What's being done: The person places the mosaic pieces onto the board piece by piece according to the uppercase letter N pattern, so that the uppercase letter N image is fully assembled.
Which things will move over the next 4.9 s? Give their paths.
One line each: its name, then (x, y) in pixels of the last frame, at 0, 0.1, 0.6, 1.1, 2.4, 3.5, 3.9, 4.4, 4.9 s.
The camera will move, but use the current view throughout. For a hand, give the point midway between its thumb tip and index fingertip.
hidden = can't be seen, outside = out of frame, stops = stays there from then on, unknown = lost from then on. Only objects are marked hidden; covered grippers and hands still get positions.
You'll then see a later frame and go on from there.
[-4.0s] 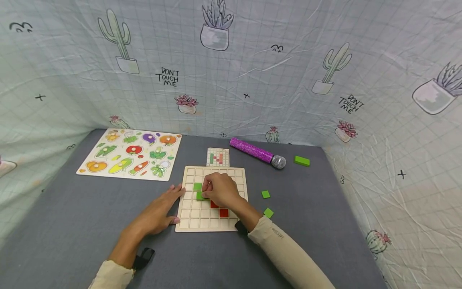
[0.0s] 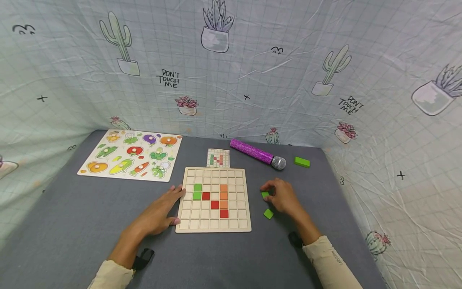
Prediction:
green square mosaic tile: (265, 195) (265, 195) (262, 197) (250, 197) (213, 199) (196, 204) stops
right hand: (261, 196) (261, 196) (259, 197) (250, 196) (213, 199) (196, 203) (199, 203) (216, 203) (236, 205)

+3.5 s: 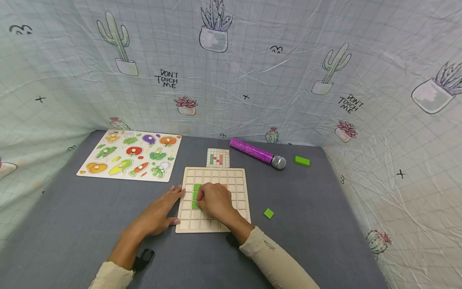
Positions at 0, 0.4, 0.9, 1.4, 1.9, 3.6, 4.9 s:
green square mosaic tile: (269, 213) (269, 213) (269, 213) hidden hidden (249, 210) (196, 215)
right hand: (196, 204) (199, 204) (216, 204) (236, 205) (254, 209) (248, 209) (198, 214)

